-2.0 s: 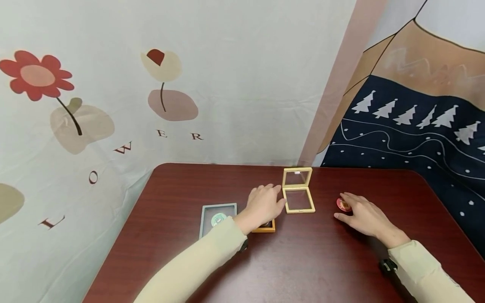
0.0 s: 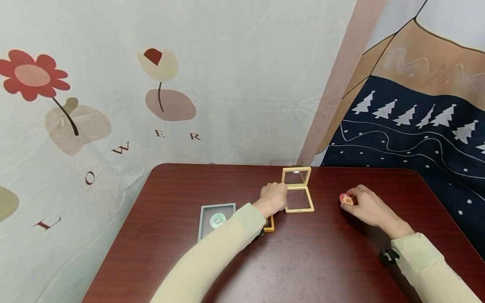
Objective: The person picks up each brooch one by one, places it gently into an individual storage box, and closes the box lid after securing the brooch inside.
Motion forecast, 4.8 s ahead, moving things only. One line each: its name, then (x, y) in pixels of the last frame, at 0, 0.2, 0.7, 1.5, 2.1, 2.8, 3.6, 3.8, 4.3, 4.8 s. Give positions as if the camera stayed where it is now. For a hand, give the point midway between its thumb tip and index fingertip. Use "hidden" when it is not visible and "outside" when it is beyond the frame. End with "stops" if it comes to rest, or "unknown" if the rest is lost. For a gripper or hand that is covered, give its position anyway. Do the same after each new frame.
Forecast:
yellow hinged display box: (298, 191) (298, 191) (298, 191) (300, 194) (303, 200) (307, 209) (309, 215) stops
round red brooch: (346, 199) (347, 198) (346, 197) (345, 195) (338, 193) (330, 198) (313, 215) (309, 219) stops
left hand: (277, 202) (277, 202) (278, 202) (280, 204) (281, 210) (283, 217) (285, 225) stops
right hand: (339, 200) (339, 197) (339, 196) (337, 194) (330, 194) (321, 199) (304, 215) (301, 219) (300, 223) (300, 224)

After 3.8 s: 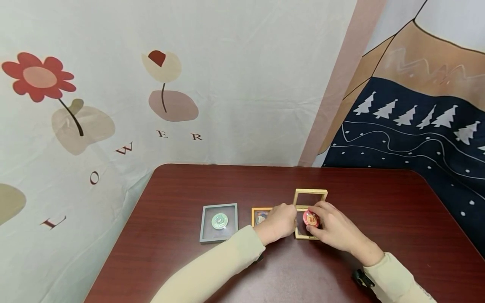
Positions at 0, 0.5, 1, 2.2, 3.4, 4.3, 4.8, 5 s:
left hand: (287, 226) (289, 226) (288, 226) (287, 226) (288, 228) (287, 238) stops
right hand: (302, 219) (301, 224) (301, 224) (317, 193) (320, 210) (320, 229) (320, 233) (320, 234)

